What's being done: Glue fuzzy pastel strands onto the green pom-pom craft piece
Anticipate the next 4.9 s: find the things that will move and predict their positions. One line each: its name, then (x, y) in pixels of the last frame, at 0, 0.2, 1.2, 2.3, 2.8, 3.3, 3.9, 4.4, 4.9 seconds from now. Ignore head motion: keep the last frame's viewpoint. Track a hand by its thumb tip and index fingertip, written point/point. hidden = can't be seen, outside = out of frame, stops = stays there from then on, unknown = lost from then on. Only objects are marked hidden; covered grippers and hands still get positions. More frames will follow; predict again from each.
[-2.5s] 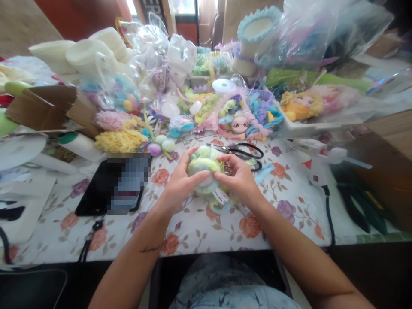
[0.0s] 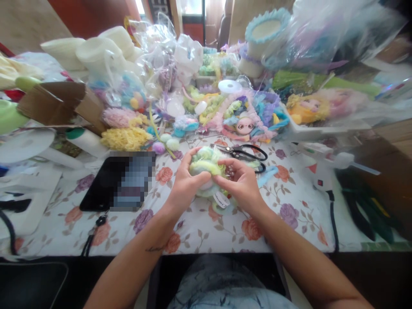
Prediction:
green fuzzy pom-pom craft piece with pastel strand: (207, 171) (209, 171) (207, 171) (206, 169) (208, 167) (212, 170) (213, 171) (215, 168) (213, 167)
left hand: (211, 172)/(203, 149) (216, 169)/(204, 149) (212, 173)/(201, 150) (209, 168)/(192, 144) (208, 163)/(197, 143) (211, 158)/(202, 145) (189, 156)/(190, 148) (197, 162)/(200, 187) (228, 199)/(228, 210)
right hand: (213, 176)/(217, 165) (215, 174)/(219, 163) (212, 175)/(218, 161) (206, 179)/(216, 157) (209, 175)/(220, 149) (214, 172)/(222, 151) (218, 172)/(225, 155) (221, 167)/(229, 154) (219, 168)/(228, 155)

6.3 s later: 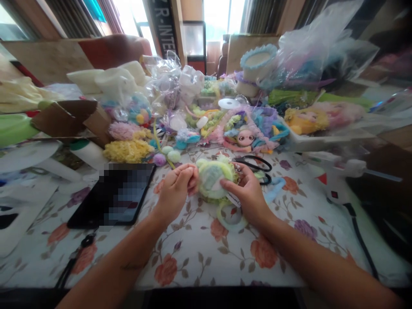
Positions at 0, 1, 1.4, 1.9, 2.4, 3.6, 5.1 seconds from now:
green fuzzy pom-pom craft piece with pastel strand: (214, 178) (214, 176) (210, 179) (214, 179) (216, 174) (213, 182) (223, 171)
left hand: (199, 172)/(193, 182) (193, 159)/(190, 170) (219, 180)/(199, 157) (198, 161)/(195, 152) (214, 173)/(209, 160) (168, 153)/(155, 138) (241, 218)/(240, 188)
right hand: (219, 178)/(229, 165) (218, 175)/(228, 161) (215, 179)/(225, 161) (220, 174)/(229, 163) (224, 168)/(234, 161) (220, 178)/(229, 168) (232, 167)/(240, 163)

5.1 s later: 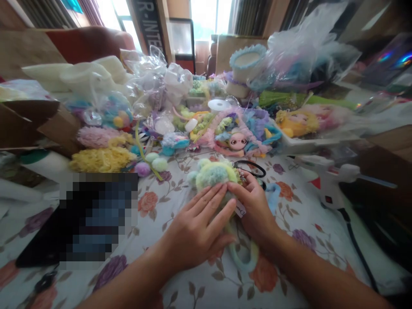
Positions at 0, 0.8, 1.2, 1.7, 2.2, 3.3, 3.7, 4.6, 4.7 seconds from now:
green fuzzy pom-pom craft piece with pastel strand: (215, 182) (212, 186) (213, 185) (212, 188) (211, 192) (212, 196) stops
left hand: (238, 239)/(235, 202) (225, 217)/(221, 190) (222, 219)/(222, 203) (218, 215)/(216, 198) (221, 218)/(220, 189) (214, 208)/(228, 198) (217, 207)/(229, 199) (212, 214)/(225, 220) (212, 212)/(225, 216)
right hand: (225, 179)/(233, 171) (221, 182)/(230, 170) (222, 182)/(232, 169) (220, 185)/(230, 171) (219, 186)/(227, 171) (218, 189)/(221, 172) (216, 196)/(222, 173) (220, 192)/(223, 172) (219, 191)/(222, 173)

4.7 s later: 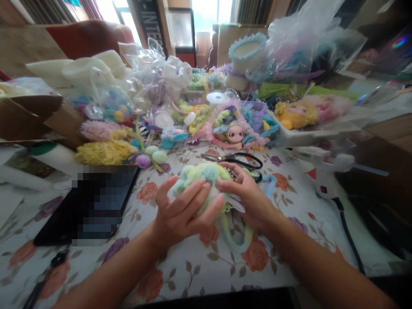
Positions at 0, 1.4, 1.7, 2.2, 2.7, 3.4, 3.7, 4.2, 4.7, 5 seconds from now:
green fuzzy pom-pom craft piece with pastel strand: (207, 186) (208, 185) (212, 178) (204, 180) (201, 188) (199, 187) (199, 190) (197, 191) (199, 190) (200, 186)
left hand: (206, 199)/(219, 202) (203, 192)/(220, 184) (190, 188)/(203, 164) (199, 184)/(191, 161) (200, 184)/(203, 170) (203, 190)/(202, 176) (203, 192)/(201, 179) (210, 187)/(204, 177) (184, 169)/(188, 162) (189, 173)/(189, 161)
right hand: (213, 179)/(218, 163) (212, 180)/(220, 163) (213, 174)/(226, 158) (203, 189)/(220, 160) (203, 187)/(210, 167) (206, 185)/(208, 172) (205, 186)/(207, 172) (206, 180)/(209, 170) (209, 178)/(214, 168) (207, 177)/(215, 167)

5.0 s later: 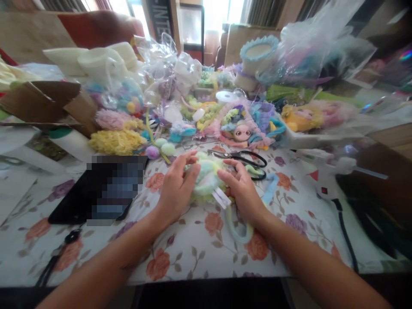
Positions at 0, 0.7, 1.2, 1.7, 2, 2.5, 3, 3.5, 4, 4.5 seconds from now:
green fuzzy pom-pom craft piece with pastel strand: (207, 179) (214, 167) (209, 167) (209, 169) (208, 171) (206, 171) (208, 174) stops
left hand: (198, 164)/(198, 154) (187, 161)/(194, 154) (197, 160)/(204, 157) (215, 178)/(207, 159) (204, 165)/(209, 159) (201, 172)/(208, 162) (195, 171)/(206, 160) (208, 172)/(213, 160) (205, 174)/(211, 159) (204, 179)/(211, 160)
right hand: (215, 169)/(222, 162) (223, 168)/(234, 153) (214, 174)/(227, 157) (212, 179)/(224, 158) (210, 180)/(222, 159) (207, 183)/(221, 160) (208, 183)/(221, 161) (212, 179)/(225, 158) stops

